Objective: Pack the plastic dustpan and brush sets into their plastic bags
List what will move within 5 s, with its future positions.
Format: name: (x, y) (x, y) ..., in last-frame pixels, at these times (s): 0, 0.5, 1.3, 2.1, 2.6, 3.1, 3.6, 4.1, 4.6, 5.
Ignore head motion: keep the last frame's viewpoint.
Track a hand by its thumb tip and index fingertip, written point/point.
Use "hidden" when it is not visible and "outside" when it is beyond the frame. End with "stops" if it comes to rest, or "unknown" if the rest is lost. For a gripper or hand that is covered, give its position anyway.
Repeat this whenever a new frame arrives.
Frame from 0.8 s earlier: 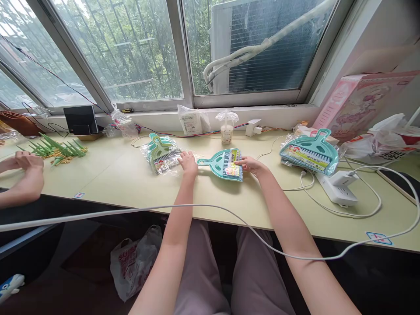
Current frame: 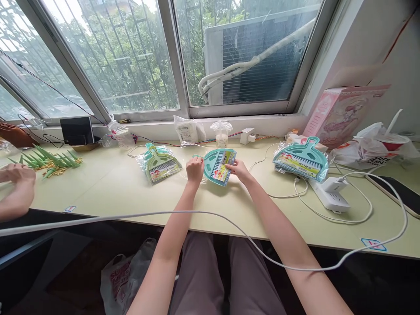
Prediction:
teal dustpan and brush set: (217, 165) (216, 160) (224, 150) (227, 154) (227, 152) (217, 154) (211, 158) (218, 163) (220, 164) (224, 160)
clear plastic bag: (194, 162) (206, 157) (220, 143) (225, 150) (226, 150) (216, 154) (211, 158) (218, 163) (220, 164) (224, 160)
left hand: (202, 162)/(205, 163) (216, 166)/(218, 167) (216, 157)/(221, 156) (228, 167)/(225, 161) (225, 166)/(221, 161) (214, 165)/(211, 159) (207, 167)/(206, 163) (214, 171)/(212, 169) (213, 168)/(211, 160) (216, 164)/(219, 165)
right hand: (222, 166)/(225, 162) (217, 165)/(221, 163) (228, 157)/(231, 156) (230, 161)/(233, 158) (230, 161)/(234, 159) (231, 159)/(226, 162) (234, 158)/(232, 160) (234, 161)/(236, 162) (234, 165)/(234, 159) (237, 159)/(239, 157)

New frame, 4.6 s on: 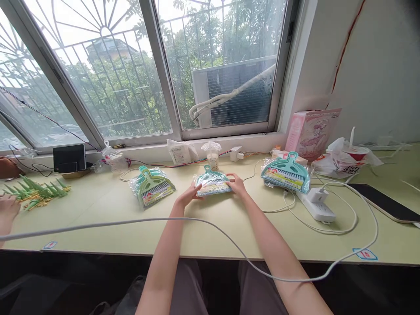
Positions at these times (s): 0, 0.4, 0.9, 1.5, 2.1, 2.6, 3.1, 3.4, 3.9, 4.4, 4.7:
teal dustpan and brush set: (213, 182) (216, 178) (211, 175) (185, 187) (156, 187) (157, 199) (159, 202) stops
clear plastic bag: (213, 182) (216, 178) (211, 175) (185, 187) (156, 187) (157, 199) (159, 202) stops
teal dustpan: (286, 172) (286, 172) (286, 172) (286, 172) (286, 172) (286, 170) (284, 166) (241, 162) (211, 178) (203, 179) (207, 177)
teal hand brush: (287, 170) (287, 170) (287, 170) (287, 170) (287, 170) (287, 167) (285, 163) (241, 160) (210, 177) (203, 177) (207, 175)
colorful paper label: (283, 179) (283, 179) (283, 179) (283, 179) (283, 179) (283, 176) (284, 174) (243, 172) (212, 186) (207, 184) (211, 182)
clear plastic bag: (285, 172) (285, 172) (285, 172) (285, 172) (285, 172) (285, 171) (284, 167) (240, 164) (209, 178) (203, 178) (206, 176)
left hand: (206, 187)/(204, 179) (209, 183)/(212, 184) (203, 180)/(189, 173) (177, 199)/(173, 197) (151, 199)/(136, 195) (183, 198)/(182, 190) (190, 202)/(195, 200) (206, 187)/(204, 179) (204, 181)/(203, 181) (198, 180)/(196, 180) (202, 180)/(197, 177)
right hand: (226, 183)/(226, 177) (228, 177)/(230, 174) (219, 185)/(221, 177) (208, 190)/(206, 183) (235, 177)/(230, 174) (294, 171)/(307, 167) (297, 154)/(302, 147) (250, 153)/(253, 148) (209, 194)/(207, 197) (214, 186)/(213, 186) (216, 184)/(218, 184)

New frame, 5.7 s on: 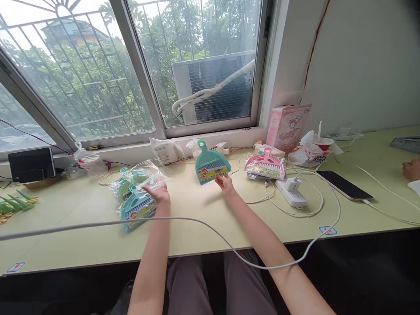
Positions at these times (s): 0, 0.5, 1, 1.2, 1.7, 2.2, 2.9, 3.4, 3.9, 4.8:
teal dustpan: (211, 164) (194, 174) (198, 174) (201, 175) (198, 173) (199, 190) (200, 189) (196, 186) (199, 187) (203, 188)
teal hand brush: (211, 162) (194, 174) (199, 173) (205, 172) (214, 173) (222, 217) (224, 220) (219, 223) (201, 183) (204, 185)
colorful paper label: (214, 172) (204, 191) (215, 186) stops
clear plastic bag: (147, 176) (157, 188) stops
left hand: (144, 187)/(147, 182) (180, 177)/(185, 176) (193, 179)/(194, 179) (206, 186)/(202, 181) (189, 178)/(190, 175) unknown
right hand: (214, 173)/(219, 173) (206, 186)/(206, 182) (208, 176)/(209, 167) (204, 177)/(207, 170) (210, 171)/(210, 167) (205, 181)/(206, 182) (214, 217)/(211, 211) (210, 214)/(210, 209) (206, 175)/(206, 173) (207, 178)/(207, 176)

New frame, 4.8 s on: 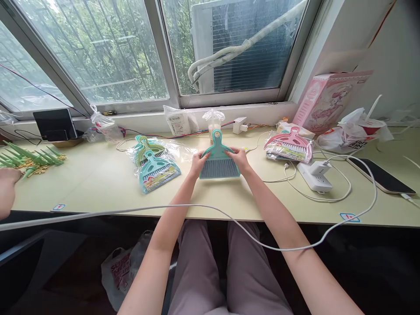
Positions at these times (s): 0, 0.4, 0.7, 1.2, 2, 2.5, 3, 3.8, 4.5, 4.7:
teal dustpan: (219, 160) (217, 161) (212, 151) (204, 148) (210, 149) (216, 149) (226, 146) (225, 158) (223, 153) (228, 146)
teal hand brush: (219, 157) (217, 159) (211, 150) (204, 147) (209, 147) (214, 148) (224, 144) (223, 157) (221, 152) (226, 145)
colorful paper label: (243, 152) (243, 152) (239, 156) (240, 143) (215, 155) (223, 159) (232, 154) (232, 157) (230, 153) (234, 147)
clear plastic bag: (177, 153) (177, 153) (177, 153) (177, 153) (177, 153) (177, 153) (192, 154) (190, 152) (195, 143) (199, 142)
left hand: (212, 152)/(211, 157) (209, 151)/(208, 154) (206, 152)/(203, 150) (200, 152)/(196, 149) (208, 154)/(202, 150) (213, 156)/(209, 150) (207, 162)/(208, 161) (199, 160)/(199, 160) (197, 154)/(205, 149) (198, 155)/(206, 149)
right hand: (223, 150)/(223, 149) (233, 143)/(230, 146) (239, 157)/(241, 152) (240, 144)/(240, 143) (213, 157)/(217, 149) (217, 157)/(221, 153) (228, 153)/(232, 148) (232, 159)/(233, 154) (228, 155)/(231, 149) (229, 151)/(235, 146)

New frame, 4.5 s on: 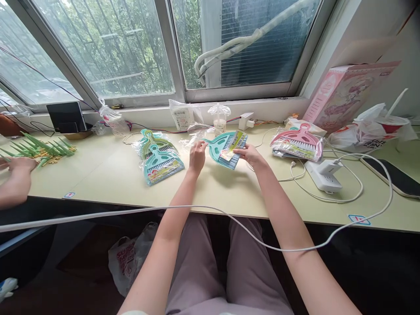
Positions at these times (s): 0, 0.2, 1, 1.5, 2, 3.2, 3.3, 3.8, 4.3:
teal dustpan: (226, 149) (232, 142) (223, 140) (224, 136) (220, 141) (224, 142) (223, 142) (221, 140) (222, 138)
teal hand brush: (225, 148) (231, 140) (222, 138) (224, 134) (219, 138) (223, 140) (223, 140) (219, 138) (220, 136)
colorful paper label: (233, 146) (237, 140) (229, 142) (229, 143) (224, 147) (232, 152) (231, 153) (227, 151) (227, 146)
clear plastic bag: (199, 137) (202, 136) (212, 121) (218, 120) (217, 133) (223, 138) (222, 138) (219, 135) (220, 133)
left hand: (200, 149)/(208, 144) (201, 150)/(209, 144) (198, 142)/(188, 134) (221, 150)/(222, 142) (215, 147)/(215, 142) (224, 155)/(213, 137) stops
right hand: (232, 151)/(235, 145) (233, 147)/(239, 142) (225, 146)/(231, 143) (226, 145)/(231, 145) (222, 149)/(226, 146) (238, 148)/(246, 140) (237, 148)/(240, 141) (227, 145)/(232, 133) (225, 143)/(245, 127)

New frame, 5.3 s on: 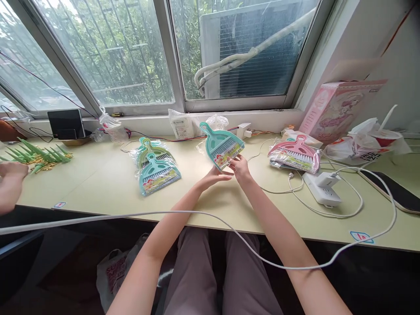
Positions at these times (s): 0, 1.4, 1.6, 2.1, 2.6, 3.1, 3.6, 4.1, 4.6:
teal dustpan: (223, 146) (221, 148) (223, 148) (222, 148) (207, 151) (216, 153) (217, 154) (222, 152) (192, 165)
teal hand brush: (222, 144) (220, 146) (221, 146) (221, 146) (206, 149) (215, 151) (216, 152) (222, 150) (192, 164)
colorful paper label: (228, 155) (226, 156) (228, 156) (227, 156) (210, 157) (219, 159) (219, 162) (224, 159) (194, 176)
clear plastic bag: (220, 143) (220, 146) (221, 146) (221, 147) (206, 151) (215, 153) (216, 154) (222, 152) (192, 165)
left hand: (231, 177)/(230, 156) (221, 161)/(213, 156) (223, 162)/(214, 156) (222, 162)/(213, 156) (201, 163)/(202, 157) (209, 167)/(211, 162) (210, 168)/(210, 156) (215, 167)/(207, 149) (181, 178)/(179, 173)
right hand: (226, 155)/(233, 153) (223, 157)/(230, 156) (225, 157)/(233, 156) (226, 158)/(229, 155) (227, 160)/(227, 151) (230, 152)/(233, 153) (229, 155)/(231, 150) (233, 156)/(235, 156) (208, 173)/(207, 172)

